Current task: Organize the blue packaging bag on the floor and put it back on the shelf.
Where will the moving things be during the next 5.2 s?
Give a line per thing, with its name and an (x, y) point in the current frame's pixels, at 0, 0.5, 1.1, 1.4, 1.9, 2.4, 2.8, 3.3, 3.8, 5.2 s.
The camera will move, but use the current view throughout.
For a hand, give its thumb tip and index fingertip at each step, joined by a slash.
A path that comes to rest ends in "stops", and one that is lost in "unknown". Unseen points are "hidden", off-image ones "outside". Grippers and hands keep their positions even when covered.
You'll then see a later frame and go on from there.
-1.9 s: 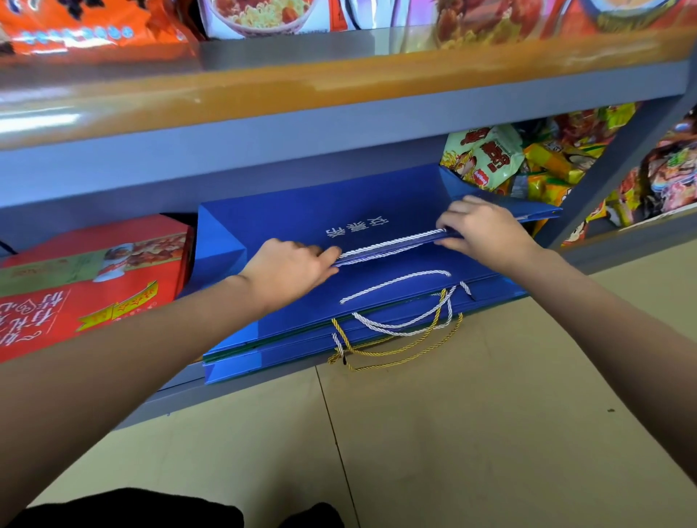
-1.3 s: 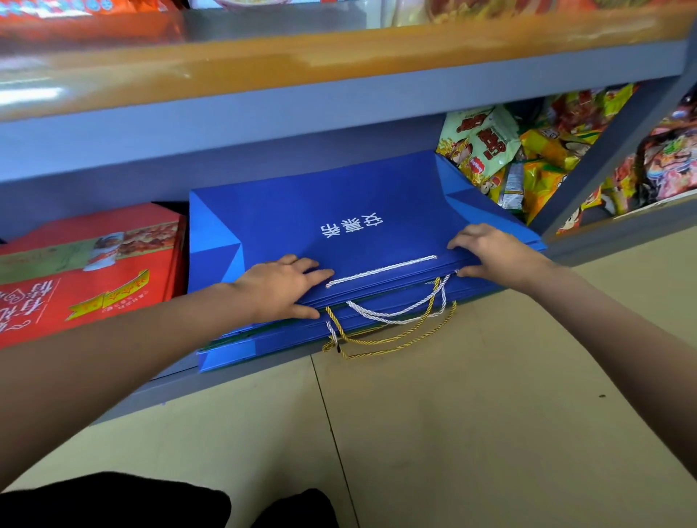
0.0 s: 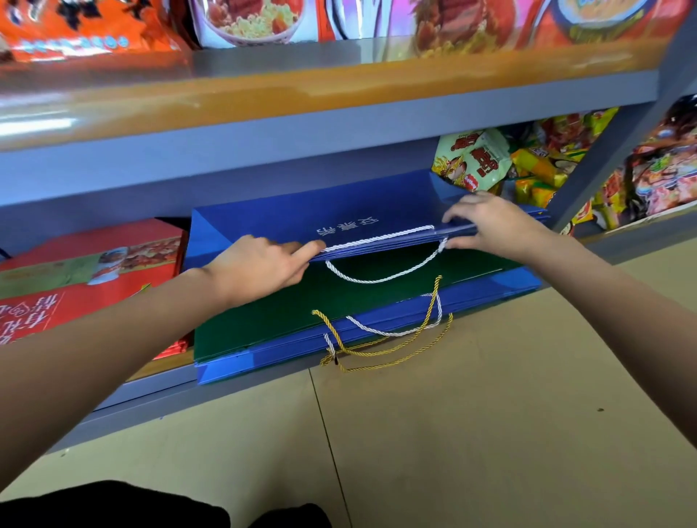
stack of blue paper gift bags: (346, 225) (347, 243) (347, 239) (345, 229) (344, 228) (343, 230) (339, 228) (339, 198) (327, 188) (342, 244)
left hand: (303, 261)/(312, 240) (312, 312)/(329, 292) (309, 302)/(317, 273) (300, 280)/(310, 257) (293, 269)/(296, 252) (302, 294)/(320, 275) (293, 276)/(340, 264) (260, 233)/(323, 205) (258, 211)/(310, 178) (312, 326)/(328, 283)
right hand: (442, 240)/(442, 217) (462, 300)/(456, 275) (444, 273)/(438, 244) (449, 239)/(451, 219) (447, 243)/(450, 216) (438, 294)/(457, 284) (458, 262)/(463, 253) (398, 289)/(371, 263) (352, 274)/(353, 272) (445, 280)/(441, 254)

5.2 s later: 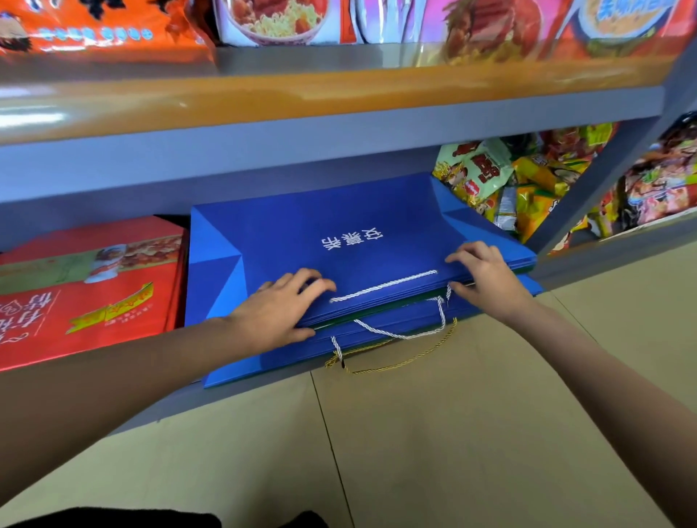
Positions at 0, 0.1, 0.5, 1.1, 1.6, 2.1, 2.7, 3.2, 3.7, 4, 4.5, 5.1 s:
stack of blue paper gift bags: (351, 246) (351, 245) (354, 246) (353, 247) (352, 250) (353, 251) (352, 229) (350, 227) (346, 220) (349, 222) (351, 248) (354, 236)
left hand: (320, 329)/(336, 285) (321, 326)/(331, 278) (342, 317)/(340, 276) (340, 293)/(330, 281) (343, 305)/(333, 284) (339, 325)/(336, 281) (324, 275)/(320, 253) (324, 266)/(318, 242) (320, 252)/(319, 228) (315, 272)/(306, 255) (315, 327)/(360, 314) (296, 292)/(348, 289)
right hand: (451, 284)/(448, 259) (457, 286)/(453, 263) (440, 292)/(449, 297) (449, 279)/(450, 279) (439, 284)/(440, 293) (406, 355)/(416, 326) (388, 328)/(389, 306) (375, 303)/(359, 270) (390, 304)/(380, 289) (378, 305)/(376, 281) (424, 286)/(417, 264) (431, 323)/(459, 322)

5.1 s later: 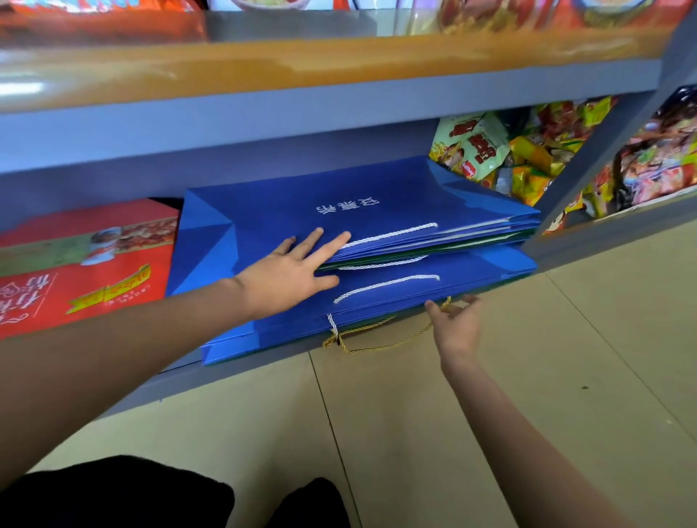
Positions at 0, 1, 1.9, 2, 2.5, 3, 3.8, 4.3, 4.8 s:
stack of blue paper gift bags: (348, 214) (346, 214) (345, 219) (345, 219) (343, 212) (340, 217) (341, 227) (352, 223) (352, 227)
left hand: (291, 270)/(343, 268) (294, 275)/(343, 275) (321, 284)/(341, 249) (321, 285)/(339, 249) (308, 265)/(322, 243) (315, 275)/(342, 243) (305, 326)/(313, 279) (303, 313)/(311, 257) (309, 324)/(305, 253)
right hand: (425, 300)/(453, 300) (431, 308)/(435, 296) (409, 290)/(418, 277) (397, 280)/(405, 274) (311, 301)/(330, 296) (400, 283)/(404, 286) (365, 306)/(368, 260) (435, 286)/(402, 237) (434, 289)/(398, 228)

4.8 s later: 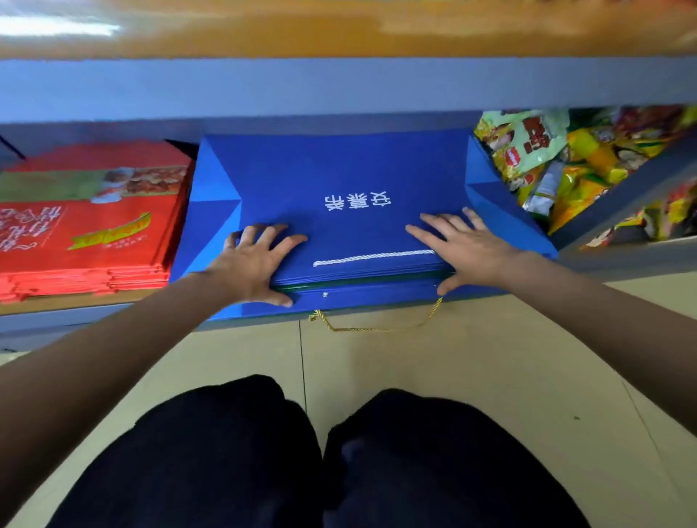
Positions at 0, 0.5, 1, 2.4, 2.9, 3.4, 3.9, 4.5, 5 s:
stack of blue paper gift bags: (357, 211) (356, 214) (358, 211) (356, 211) (358, 206) (358, 182) (358, 202) (356, 198) (358, 172)
left hand: (294, 303)/(304, 230) (287, 301)/(299, 233) (304, 314)/(312, 230) (305, 300)/(312, 238) (339, 277)/(346, 253) (335, 231)/(335, 213) (334, 276)/(336, 242) (330, 265)/(346, 235) (326, 179)/(326, 147)
right hand: (433, 292)/(409, 220) (424, 287)/(396, 219) (413, 290)/(406, 227) (346, 297)/(348, 299) (453, 256)/(451, 259) (376, 261)/(373, 231) (376, 295)/(391, 304) (433, 249)/(440, 260) (376, 281)/(367, 244)

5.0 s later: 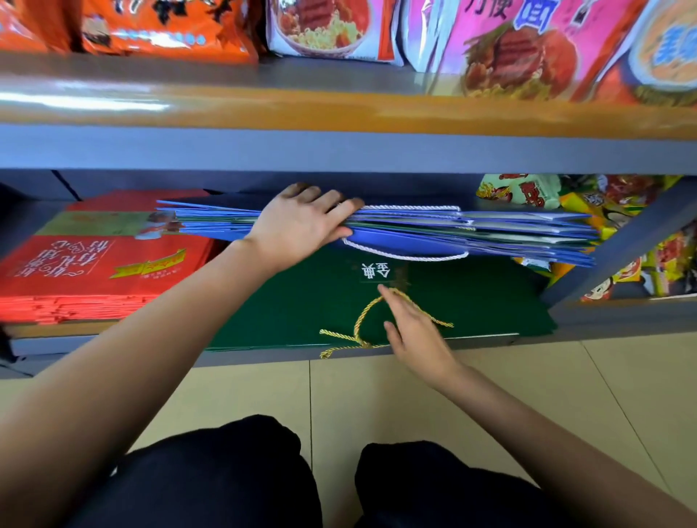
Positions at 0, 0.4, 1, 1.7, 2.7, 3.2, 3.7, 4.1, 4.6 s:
stack of blue paper gift bags: (376, 220) (376, 216) (368, 240) (369, 252) (370, 251) (382, 221) (380, 229) (370, 251) (368, 253)
left hand: (348, 225)/(349, 198) (347, 219)/(348, 193) (346, 293)/(347, 262) (333, 347)/(355, 281) (316, 346)/(339, 284) (323, 257)/(334, 191) (313, 268)/(331, 220) (300, 338)/(325, 287) (313, 332)/(329, 266)
right hand: (388, 319)/(380, 285) (408, 320)/(378, 304) (406, 320)/(395, 305) (423, 341)/(404, 272) (444, 336)/(422, 271) (452, 251)/(446, 195) (458, 294)/(455, 233) (457, 349)/(438, 287) (432, 330)/(407, 264)

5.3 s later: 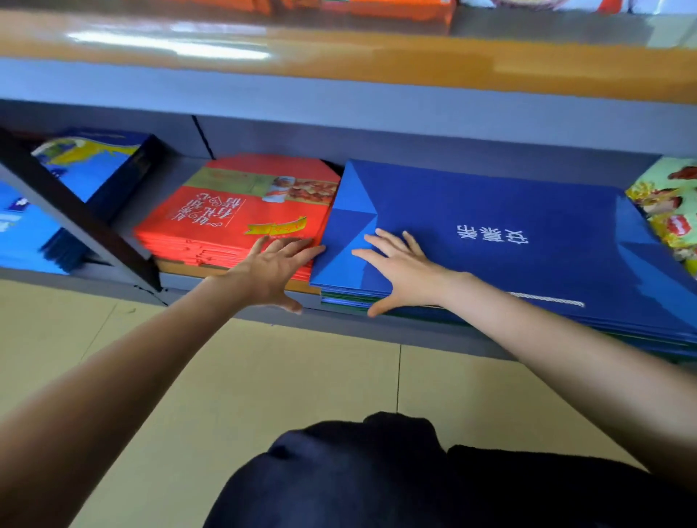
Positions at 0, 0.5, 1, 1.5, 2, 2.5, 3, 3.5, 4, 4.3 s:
left hand: (306, 309)/(323, 238) (335, 303)/(331, 248) (332, 296)/(328, 245) (334, 299)/(319, 291) (353, 292)/(334, 258) (449, 314)/(474, 259) (461, 317)/(490, 258) (491, 321)/(525, 272) (486, 328)/(525, 271) (470, 331)/(512, 268)
right hand: (365, 314)/(355, 248) (369, 300)/(363, 245) (369, 306)/(363, 250) (368, 306)/(363, 253) (436, 301)/(434, 240) (679, 353)/(666, 286) outside outside (682, 370)/outside (670, 369)/outside

